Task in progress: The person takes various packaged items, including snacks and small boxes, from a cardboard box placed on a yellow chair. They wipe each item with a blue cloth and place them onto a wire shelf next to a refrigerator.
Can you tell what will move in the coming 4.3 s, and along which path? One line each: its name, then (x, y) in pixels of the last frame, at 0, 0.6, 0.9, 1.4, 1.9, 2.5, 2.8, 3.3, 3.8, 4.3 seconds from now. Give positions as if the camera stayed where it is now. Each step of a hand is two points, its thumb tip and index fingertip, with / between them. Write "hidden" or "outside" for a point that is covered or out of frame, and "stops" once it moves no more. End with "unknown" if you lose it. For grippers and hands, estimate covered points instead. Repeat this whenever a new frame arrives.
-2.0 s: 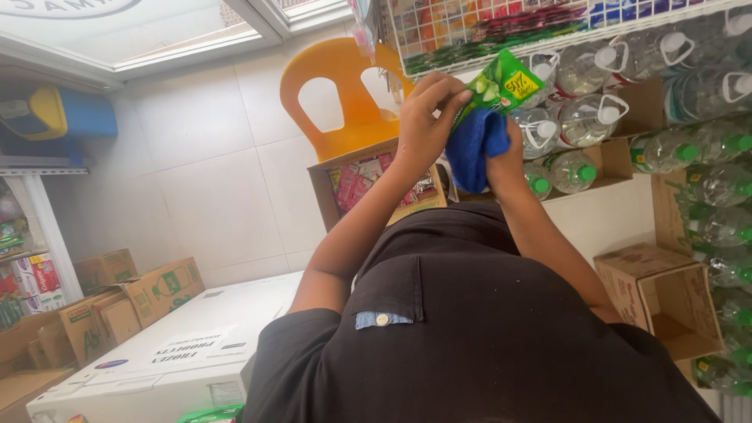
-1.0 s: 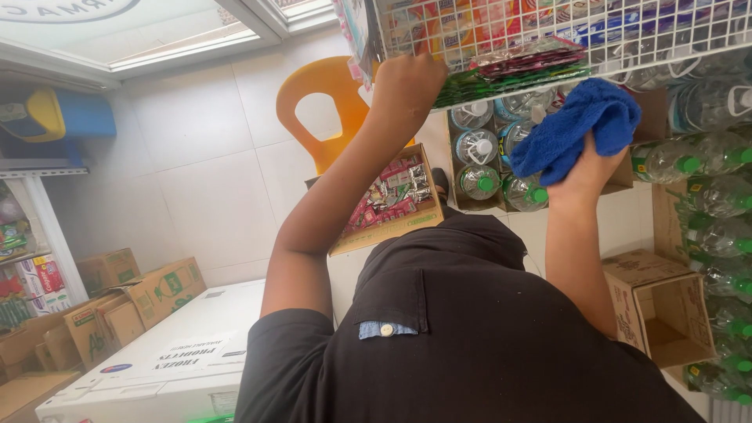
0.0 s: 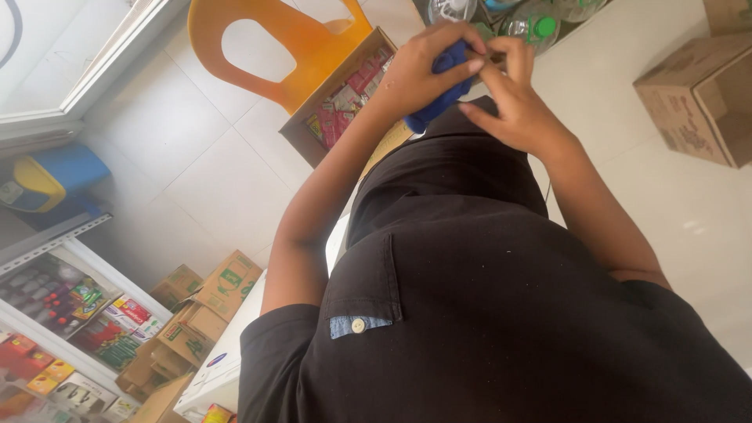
blue cloth: (444, 80) (419, 134) (421, 128) (447, 118) (450, 90) (471, 94) (485, 145) (446, 113) (450, 144) (427, 83)
left hand: (472, 71)/(475, 52) (465, 124)/(461, 123) (472, 141)/(472, 140) (491, 151)/(489, 143) (503, 146)/(498, 140) (514, 147)/(514, 143) (524, 194)/(529, 192) (499, 169)/(485, 165) (501, 177)/(507, 160) (486, 138)/(492, 114)
right hand: (461, 101)/(468, 61) (497, 121)/(495, 125) (527, 129)/(523, 134) (528, 146)/(524, 147) (514, 125)/(513, 110) (517, 143)/(515, 135) (541, 184)/(528, 183) (524, 190)/(532, 189) (530, 171)/(512, 179) (525, 164)/(543, 136)

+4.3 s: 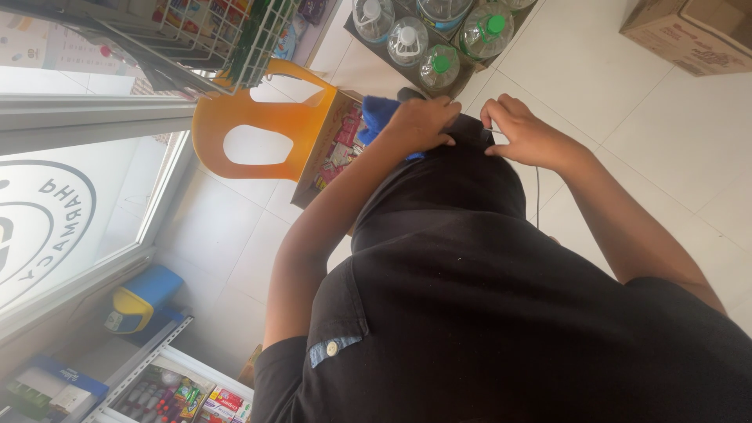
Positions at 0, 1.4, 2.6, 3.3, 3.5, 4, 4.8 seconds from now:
blue cloth: (380, 120) (373, 182) (356, 107) (374, 160) (373, 160) (381, 165) (334, 191)
left hand: (451, 145)/(446, 123) (414, 167)/(414, 162) (346, 181)/(352, 187) (356, 178)/(339, 174) (356, 176)/(329, 176) (362, 168)/(355, 168) (338, 173)/(345, 168)
right hand: (487, 155)/(492, 125) (474, 153)/(474, 143) (348, 93)/(345, 77) (368, 154)/(366, 136) (369, 152)/(365, 134) (379, 157)/(373, 140) (335, 195)/(317, 181)

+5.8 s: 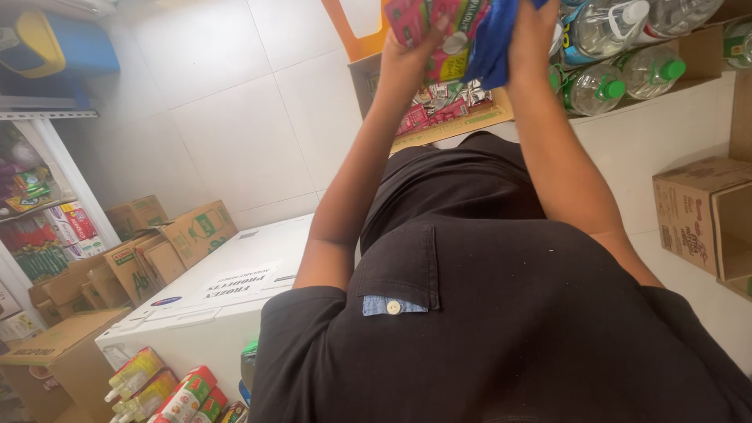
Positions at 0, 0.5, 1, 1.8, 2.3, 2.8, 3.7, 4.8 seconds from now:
blue cloth: (496, 41) (463, 74) (484, 76) (609, 29) outside outside outside outside
pink Palmolive sachet: (456, 41) (466, 15) (484, 30) outside outside outside outside hidden
folded pink sachet: (408, 19) (412, 18) (448, 28) outside outside outside outside outside
left hand: (441, 26)/(442, 23) (449, 22)/(436, 6) (472, 37)/(464, 12) outside outside outside outside outside
right hand: (481, 35)/outside (458, 48)/(472, 27) (476, 57)/(487, 27) outside outside outside outside outside

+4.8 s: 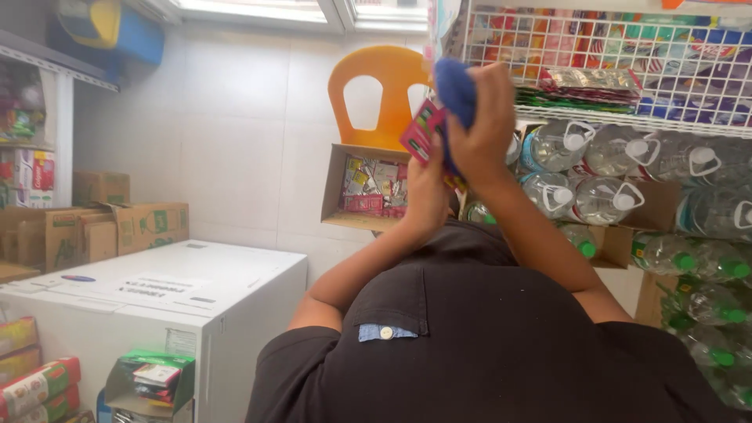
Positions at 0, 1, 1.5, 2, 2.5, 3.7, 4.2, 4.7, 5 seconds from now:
blue cloth: (455, 96) (487, 128) (539, 133) (518, 165) (554, 161) (536, 206) (580, 144) (588, 152) (543, 132)
pink Palmolive sachet: (439, 132) (444, 165) (472, 186) (487, 184) (502, 178) (526, 176) (526, 155) (526, 131) (507, 129)
folded pink sachet: (421, 133) (426, 171) (436, 160) (465, 162) (489, 152) (501, 158) (517, 173) (480, 132) (476, 139)
left hand: (432, 145)/(444, 142) (436, 185)/(450, 192) (461, 180)/(459, 166) (485, 184)/(492, 135) (510, 176)/(509, 139) (527, 176)/(533, 150) (549, 166)/(553, 165) (510, 144)/(510, 137) (513, 156)/(513, 139)
right hand: (446, 108)/(461, 73) (482, 123)/(499, 104) (540, 113)/(575, 100) (505, 152)/(528, 139) (551, 143)/(561, 150) (520, 182)/(533, 165) (542, 173)/(573, 127) (594, 147)/(615, 132) (523, 140)/(562, 106)

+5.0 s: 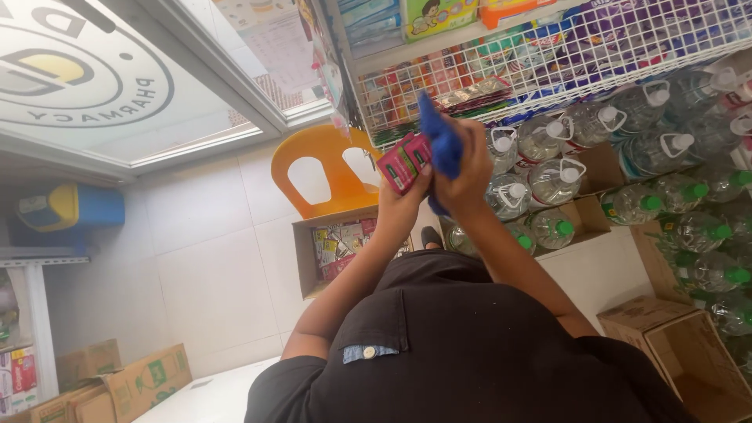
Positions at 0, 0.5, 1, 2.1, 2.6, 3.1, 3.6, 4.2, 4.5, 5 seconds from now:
blue cloth: (441, 143) (440, 186) (471, 158) (537, 71) (512, 57) (387, 140) (386, 150) (430, 123) (436, 171) (415, 172)
pink Palmolive sachet: (418, 153) (412, 150) (417, 161) (425, 114) (403, 97) (361, 105) (382, 136) (405, 169) (398, 154) (387, 132)
folded pink sachet: (398, 170) (374, 162) (368, 153) (419, 116) hidden hidden hidden hidden hidden hidden
left hand: (433, 171)/(427, 158) (410, 157)/(397, 147) (392, 164)/(382, 139) (393, 125)/(401, 118) (368, 67)/(410, 52) (349, 130)/(364, 94) (397, 164)/(388, 134) (400, 191)/(407, 156) (390, 156)/(387, 106) (385, 152)/(385, 125)
right hand: (428, 155)/(445, 120) (417, 192)/(421, 167) (478, 160)/(482, 160) (523, 66)/(530, 63) (559, 33)/(514, 22) (375, 156)/(393, 114) (374, 194)/(393, 136) (414, 145)/(424, 123) (414, 186)/(429, 171) (393, 191)/(400, 183)

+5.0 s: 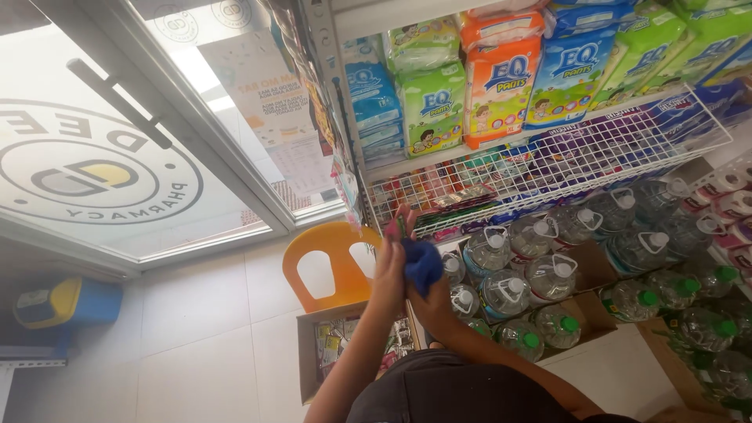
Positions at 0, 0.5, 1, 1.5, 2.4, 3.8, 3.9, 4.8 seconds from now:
blue cloth: (422, 264) (423, 265) (434, 272) (438, 267) (456, 266) (509, 211) (519, 199) (494, 197)
pink Palmolive sachet: (396, 230) (395, 241) (410, 234) (426, 237) (418, 250) (463, 214) (427, 196) (417, 199)
left hand: (395, 246)/(395, 225) (389, 239)/(373, 219) (404, 232)/(389, 207) (413, 232)/(425, 217) (420, 243)/(406, 227) (444, 220)/(447, 203) (409, 203)/(407, 184) (407, 208)/(409, 193)
right hand: (403, 281)/(408, 274) (410, 275)/(408, 265) (418, 277)/(421, 266) (429, 261)/(427, 265) (427, 279)/(433, 262) (487, 204)/(516, 195) (512, 188)/(532, 179) (491, 190)/(502, 174)

